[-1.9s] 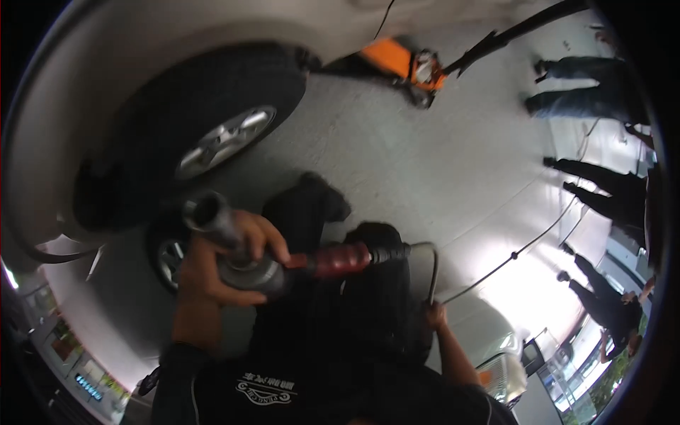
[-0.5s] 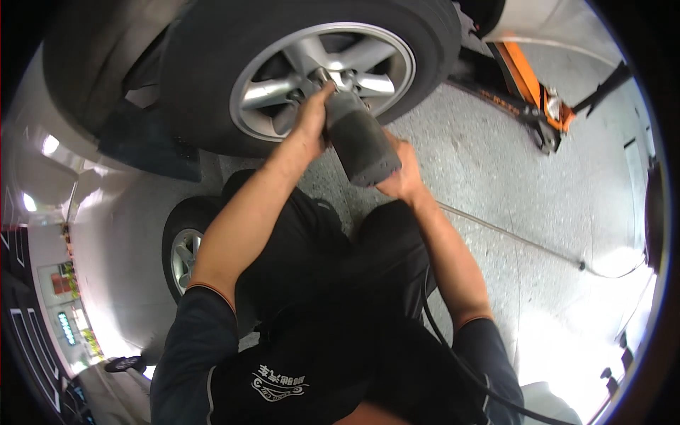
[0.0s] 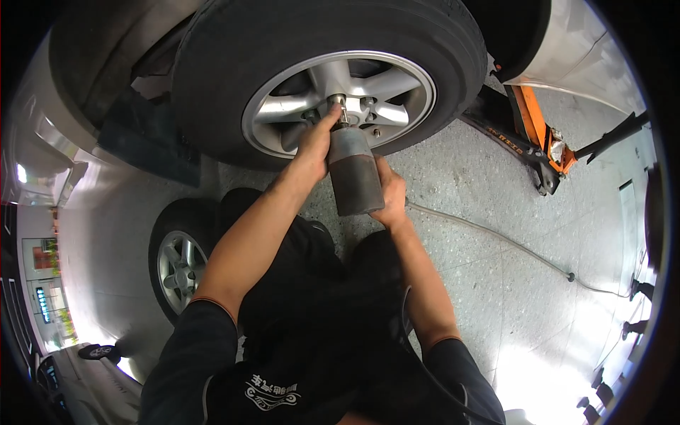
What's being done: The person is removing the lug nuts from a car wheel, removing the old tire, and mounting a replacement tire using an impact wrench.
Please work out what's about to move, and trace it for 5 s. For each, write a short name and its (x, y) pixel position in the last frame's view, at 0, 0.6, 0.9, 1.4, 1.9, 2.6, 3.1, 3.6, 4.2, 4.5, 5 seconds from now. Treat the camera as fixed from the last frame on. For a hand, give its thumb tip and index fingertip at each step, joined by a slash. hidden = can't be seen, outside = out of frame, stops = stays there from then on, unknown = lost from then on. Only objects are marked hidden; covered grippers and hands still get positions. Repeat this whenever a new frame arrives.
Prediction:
pneumatic impact wrench: (354, 172) (359, 174) (361, 188) (379, 232) (408, 273) (426, 292) (416, 299) (426, 315) stops
chrome socket: (338, 108) (339, 106) (340, 114) (361, 144) (391, 183) (391, 192) (380, 196) (388, 194) (423, 198) (452, 204) (416, 248)
metal lug nut: hidden hidden hidden (357, 121) (388, 153) (426, 198) (415, 200) (426, 204) (451, 217) (483, 222) (452, 286)
left hand: (347, 112)/(352, 121) (367, 128)/(364, 128) (351, 120)/(359, 125) (352, 122)/(371, 127) (387, 148)/(397, 151) (410, 192)/(404, 192) (401, 192)/(392, 193) (427, 203)/(417, 204) (435, 200)/(424, 200) (435, 197)/(426, 197) (421, 269)/(407, 267)
right hand: (356, 185)/(367, 164) (346, 187)/(356, 167) (350, 197)/(362, 176) (367, 231)/(376, 225) (406, 268)/(406, 252) (426, 304)/(436, 294) (416, 313)/(426, 302) unknown

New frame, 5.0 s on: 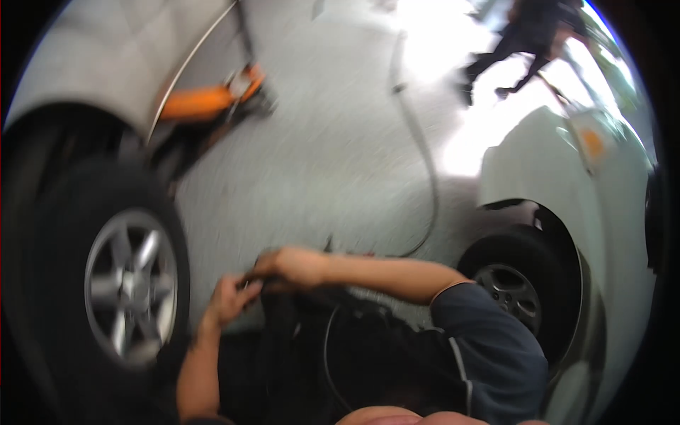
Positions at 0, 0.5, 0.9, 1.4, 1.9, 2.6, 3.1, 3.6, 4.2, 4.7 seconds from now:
pneumatic impact wrench: (345, 261) (345, 261) (345, 261) (345, 261) (341, 260) (246, 259) (208, 280) (194, 285) (183, 286) (190, 281)
chrome socket: (240, 285) (212, 311) (207, 300) (180, 306) (203, 332) (191, 257) (161, 282) (148, 281) (139, 279) (140, 276)
metal lug nut: (253, 276) (288, 173) (285, 180) stops
left hand: (257, 285)/(258, 294) (208, 301)/(212, 293) (203, 291)/(208, 289) (167, 291)/(175, 298) (198, 322)/(205, 318) (184, 250)/(200, 247) (151, 279)/(164, 278) (146, 278)/(160, 270) (158, 266)/(158, 269) (160, 263)/(158, 263)
right hand: (272, 294)/(251, 278) (293, 179)/(300, 177) (364, 256)/(359, 230) (342, 207)/(338, 170) (366, 262)/(353, 245) (283, 264)/(261, 247) (229, 274)/(211, 261) (210, 272)/(187, 262) (191, 267)/(181, 261) (194, 265)/(183, 258)

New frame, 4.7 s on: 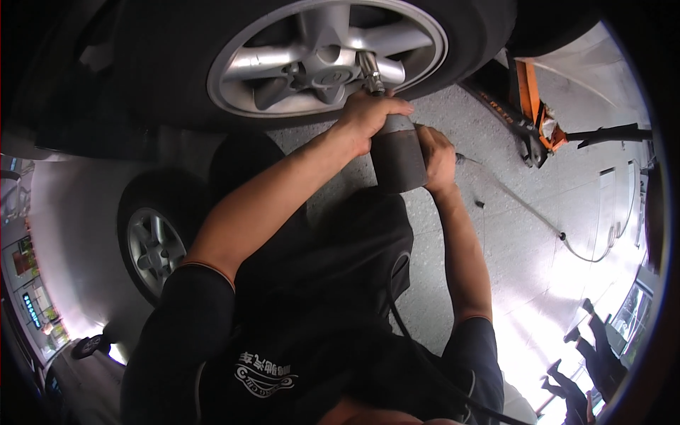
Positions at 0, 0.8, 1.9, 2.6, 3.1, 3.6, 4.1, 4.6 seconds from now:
pneumatic impact wrench: (396, 151) (403, 220) (400, 205) (387, 150) (395, 159) (418, 199) (435, 248) (389, 207)
chrome socket: (370, 69) (409, 132) (386, 129) (370, 87) (369, 87) (424, 128) (455, 196) (378, 138)
metal lug nut: hidden (415, 105) (428, 198) stops
metal lug nut: hidden (375, 72) (375, 72) hidden hidden (408, 114) (425, 144) hidden
left hand: (409, 104)/(399, 96) (406, 99)/(427, 112) (384, 119)/(409, 140) (393, 105)/(386, 103) (399, 106)/(383, 98) (438, 113)/(433, 114) (425, 152)/(413, 149) (378, 142)/(395, 147)
right hand: (409, 146)/(410, 128) (425, 212)/(428, 195) (430, 207)/(425, 183) (411, 145)/(406, 134) (412, 149)/(417, 122) (428, 193)/(449, 177) (455, 248)/(461, 240) (418, 205)/(415, 185)

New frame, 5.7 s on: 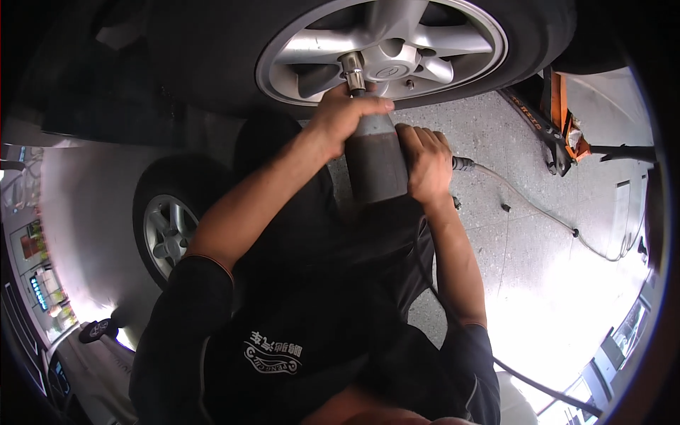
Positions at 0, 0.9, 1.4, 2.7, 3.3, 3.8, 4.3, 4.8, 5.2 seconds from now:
pneumatic impact wrench: (374, 154) (442, 238) (454, 244) (397, 157) (410, 190) (454, 253) (441, 231) (366, 166) (366, 157)
chrome socket: (354, 71) (372, 154) (452, 177) (381, 93) (385, 125) (411, 182) (423, 171) (342, 95) (347, 95)
metal lug nut: hidden (477, 146) (426, 161) hidden hidden hidden hidden (449, 194) (449, 194)
metal lug nut: hidden hidden hidden hidden (386, 103) (467, 108) (419, 170) (445, 238) (445, 238)
left hand: (387, 109)/(380, 96) (399, 125)/(448, 115) (431, 163)/(424, 159) (410, 119)/(401, 113) (392, 99)/(401, 105) (481, 135)/(477, 134) (430, 177)/(433, 166) (347, 89)/(363, 99) (380, 110)/(374, 106)
right hand: (409, 152)/(402, 134) (430, 208)/(444, 200) (470, 236)/(475, 223) (421, 149)/(417, 139) (432, 182)/(434, 161) (471, 244)/(482, 243) (461, 232)/(464, 214) (397, 162)/(386, 139) (392, 152)/(385, 138)

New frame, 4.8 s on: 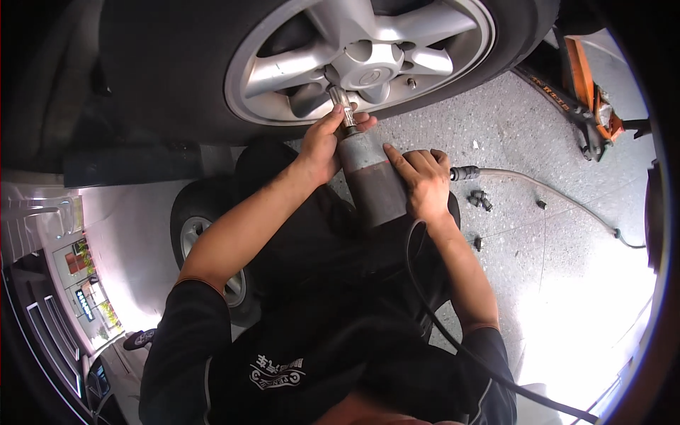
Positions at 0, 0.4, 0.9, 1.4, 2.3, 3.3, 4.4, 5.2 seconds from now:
pneumatic impact wrench: (371, 178) (369, 170) (368, 183) (410, 242) (466, 317) hidden (478, 306) (478, 306)
chrome socket: (342, 106) (345, 105) (344, 110) (365, 160) (490, 278) (506, 279) stops
tire with silver alloy wheel: (359, 55) (359, 55) (359, 55) (359, 55) (359, 55) (359, 55) (422, 133) hidden
metal lug nut: hidden hidden hidden (339, 131) (449, 195) (490, 218) hidden hidden
left hand: (338, 101)/(360, 107) (376, 117)/(371, 113) (367, 126)/(368, 122) (334, 140)/(361, 122) (455, 203)/(453, 192) (331, 84)/(320, 34) outside unknown
right hand: (404, 170)/(387, 148) (400, 159)/(390, 145) (403, 174)/(393, 148) (417, 215)/(427, 204) (469, 316)/(477, 306) (487, 213)/(502, 214) (482, 182)/(448, 151) unknown

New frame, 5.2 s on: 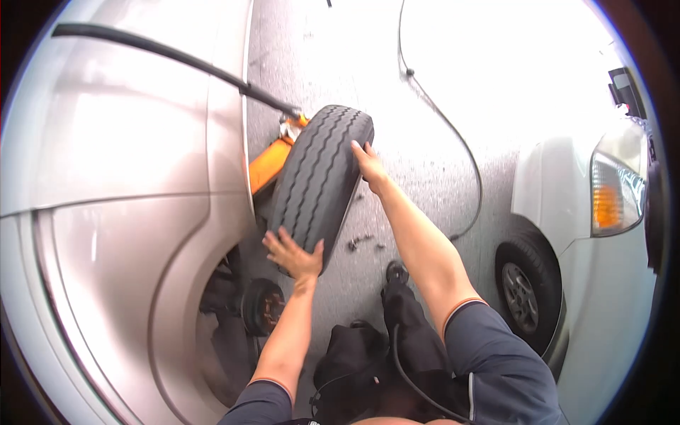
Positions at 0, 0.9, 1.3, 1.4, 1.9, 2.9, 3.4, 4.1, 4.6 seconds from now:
tire with silver alloy wheel: (319, 186) (338, 13) outside outside outside outside outside hidden hidden
left hand: (323, 238)/(281, 226) (321, 34)/(295, 39) outside outside outside outside (496, 53)/(498, 56) (503, 281)/(497, 297) (533, 246)/(530, 240)
right hand: (351, 149)/(367, 149) (351, 42)/(373, 45) outside outside outside outside outside (281, 78)/(285, 79) (292, 259)/(293, 254)

